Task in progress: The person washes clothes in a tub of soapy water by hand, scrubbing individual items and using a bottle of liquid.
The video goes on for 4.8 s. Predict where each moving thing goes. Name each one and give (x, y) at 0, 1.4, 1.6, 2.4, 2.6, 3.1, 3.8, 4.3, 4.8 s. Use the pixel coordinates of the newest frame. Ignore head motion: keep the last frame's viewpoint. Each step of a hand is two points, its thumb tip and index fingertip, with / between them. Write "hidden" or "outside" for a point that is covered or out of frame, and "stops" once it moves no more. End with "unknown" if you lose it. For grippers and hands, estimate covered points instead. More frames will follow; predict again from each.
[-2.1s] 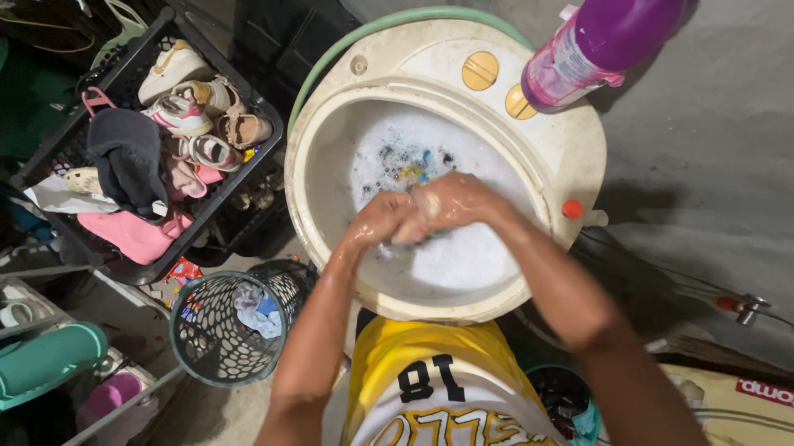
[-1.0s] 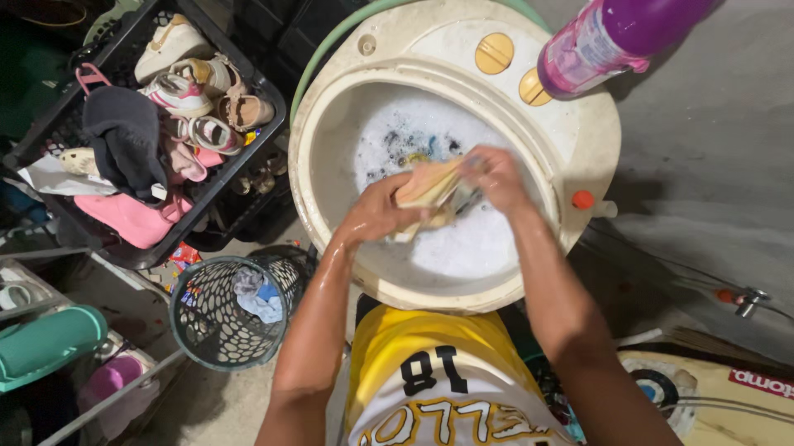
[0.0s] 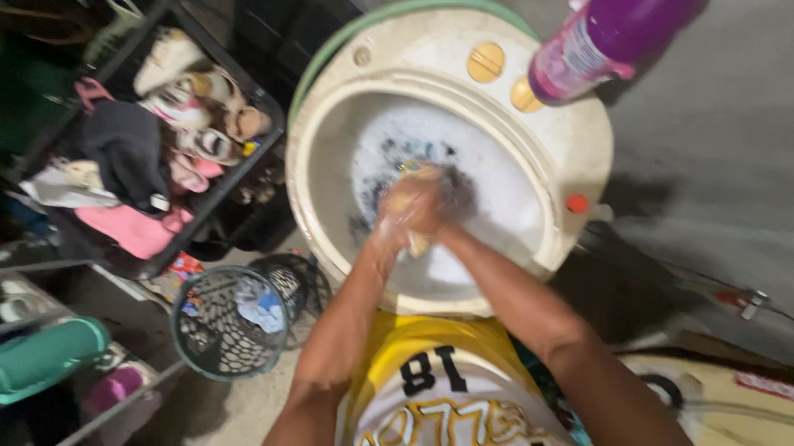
yellow and pastel multicolored garment: (416, 208) (454, 166) (442, 183) (410, 206) (427, 196) (424, 175) (411, 201) (399, 216) (425, 194)
left hand: (414, 177)/(430, 179) (418, 223)/(422, 206) (410, 213)/(422, 203) (411, 164)/(427, 170) (429, 203)/(438, 205) (392, 175)/(419, 180) (408, 190)/(408, 177) (402, 196)/(407, 207) (386, 178)/(410, 191)
right hand: (385, 189)/(392, 174) (512, 114)/(502, 116) (471, 145)/(471, 131) (390, 175)/(398, 174) (427, 137)/(433, 143) (426, 175)/(418, 157) (471, 169)/(464, 179) (415, 182)/(410, 187) (451, 167)/(444, 154)

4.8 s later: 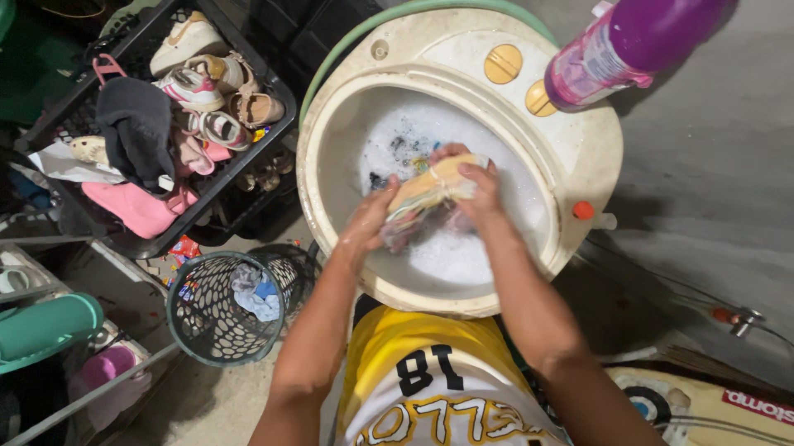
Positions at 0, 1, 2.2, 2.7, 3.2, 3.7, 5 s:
yellow and pastel multicolored garment: (429, 196) (426, 208) (414, 208) (409, 203) (396, 158) (429, 182) (405, 188)
left hand: (392, 177)/(415, 192) (414, 197)/(435, 204) (409, 201)/(412, 191) (398, 169)/(425, 175) (419, 169)/(423, 187) (416, 216)/(408, 203) (308, 161)/(354, 145)
right hand: (457, 170)/(451, 157) (419, 144)/(425, 156) (427, 213)/(426, 178) (410, 199)/(410, 167) (427, 203)/(429, 199) (495, 148)/(489, 155) (458, 200)/(443, 184)

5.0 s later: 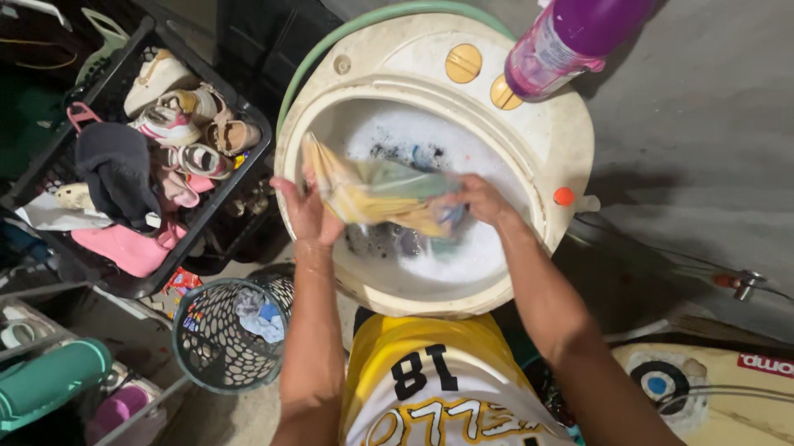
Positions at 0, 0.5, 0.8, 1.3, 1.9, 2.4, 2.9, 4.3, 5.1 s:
yellow and pastel multicolored garment: (387, 193) (415, 205) (415, 211) (413, 194) (424, 200) (409, 201) (422, 209) (404, 201) (424, 213)
left hand: (287, 179)/(331, 157) (404, 182)/(418, 182) (397, 189)/(408, 199) (399, 215)/(386, 202) (392, 184)/(395, 187) (405, 171)/(422, 173) (411, 185)/(416, 193) (387, 177)/(404, 179) (404, 232)/(407, 217)
right hand: (442, 199)/(427, 185) (406, 184)/(409, 180) (433, 173)/(439, 166) (438, 252)/(429, 221) (447, 213)/(441, 188) (390, 199)/(395, 195) (435, 158)/(446, 166) (396, 200)/(398, 194) (451, 252)/(447, 242)

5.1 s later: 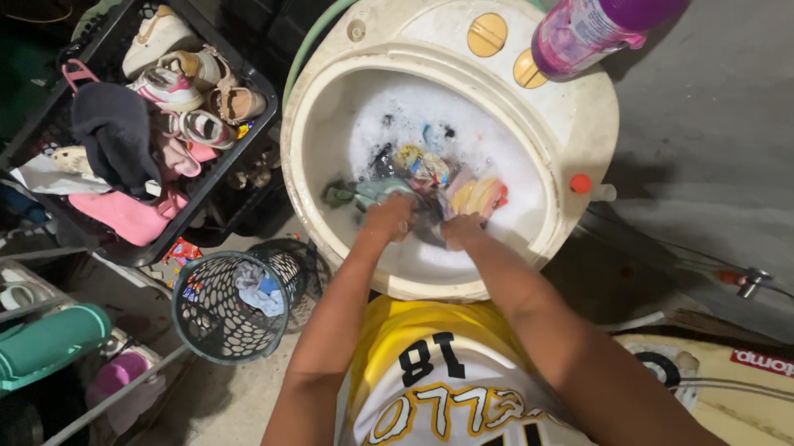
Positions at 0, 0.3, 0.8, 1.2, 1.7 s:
yellow and pastel multicolored garment: (428, 201) (429, 208) (437, 180) (425, 176) (451, 186)
left hand: (408, 221)/(411, 205) (422, 218)/(428, 193) (432, 169)/(439, 166) (399, 153)/(417, 152) (471, 181)/(460, 176)
right hand: (453, 242)/(449, 232) (447, 213)/(444, 201) (436, 183)/(443, 158) (431, 201)/(453, 137) (438, 152)/(419, 153)

